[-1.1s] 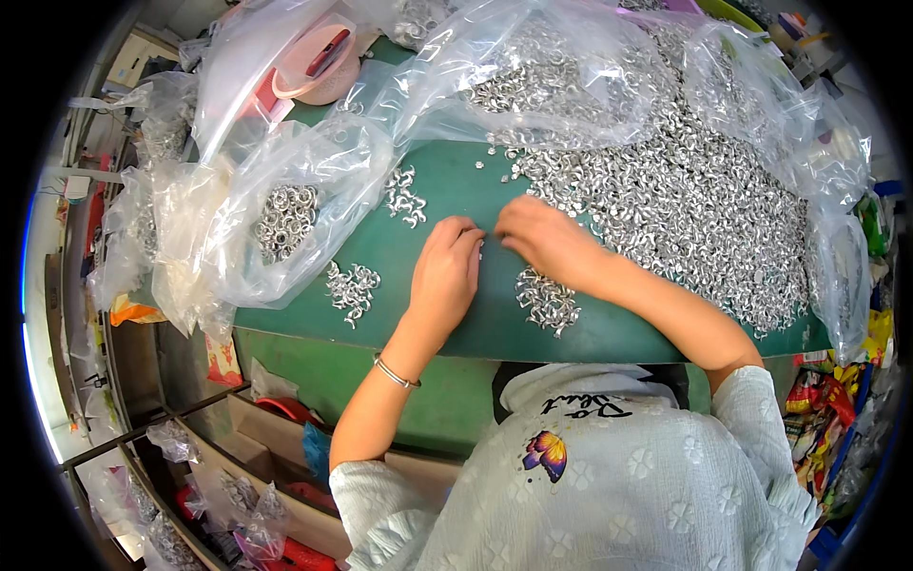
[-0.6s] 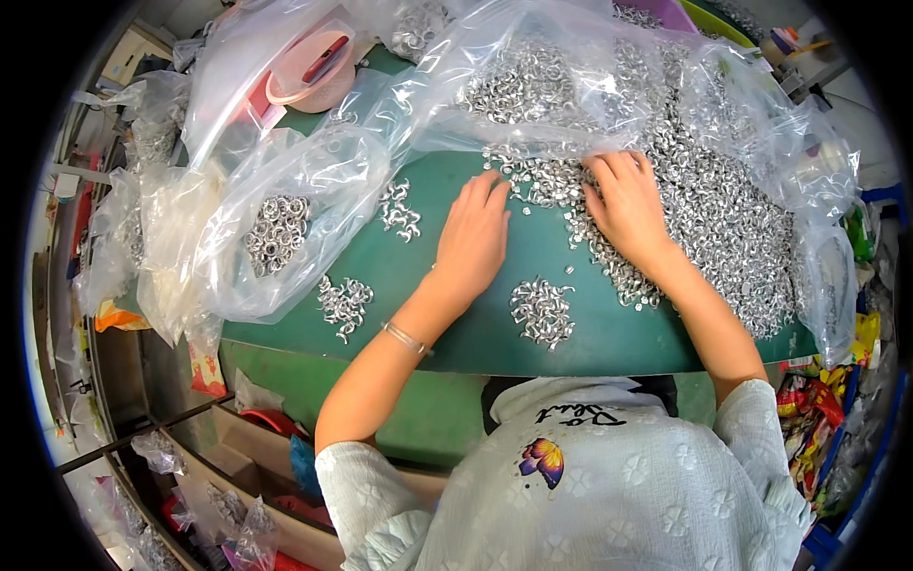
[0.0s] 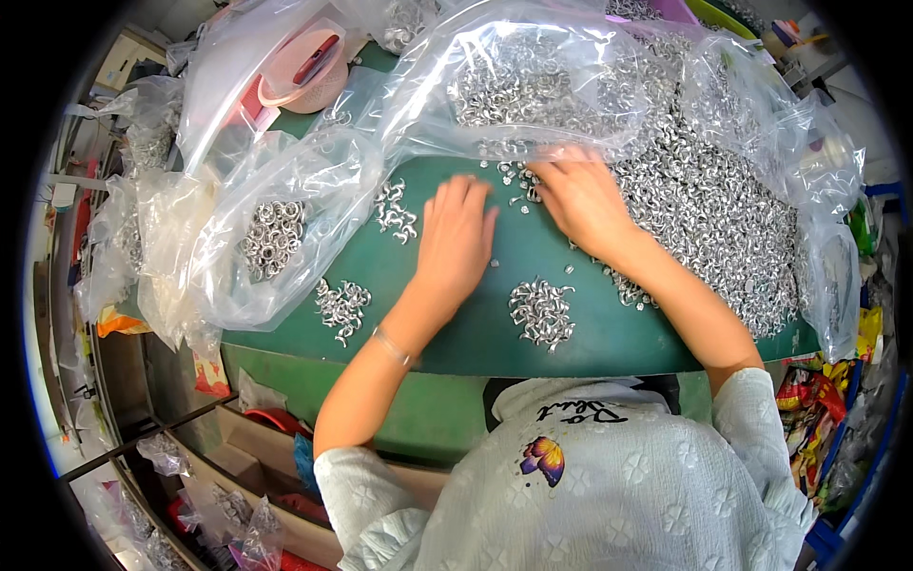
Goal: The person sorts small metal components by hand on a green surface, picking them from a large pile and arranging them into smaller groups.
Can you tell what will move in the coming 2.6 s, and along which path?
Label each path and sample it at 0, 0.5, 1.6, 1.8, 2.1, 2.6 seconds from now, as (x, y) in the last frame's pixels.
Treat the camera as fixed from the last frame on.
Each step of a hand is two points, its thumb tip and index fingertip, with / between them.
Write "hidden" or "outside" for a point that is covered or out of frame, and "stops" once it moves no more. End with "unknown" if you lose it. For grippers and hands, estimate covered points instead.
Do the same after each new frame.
bunch of small round silver metal caps: (474, 186) (464, 277) (481, 258) (467, 270) (493, 264) (485, 276)
left hand: (488, 211)/(490, 197) (484, 197)/(489, 182) (500, 268)/(494, 244) (505, 226)/(506, 202) (494, 248)/(498, 230) (494, 218)/(500, 204)
right hand: (540, 190)/(535, 165) (514, 195)/(499, 170) (553, 189)/(547, 179) (556, 164)/(550, 154) (536, 232)/(534, 225) (542, 223)/(538, 210)

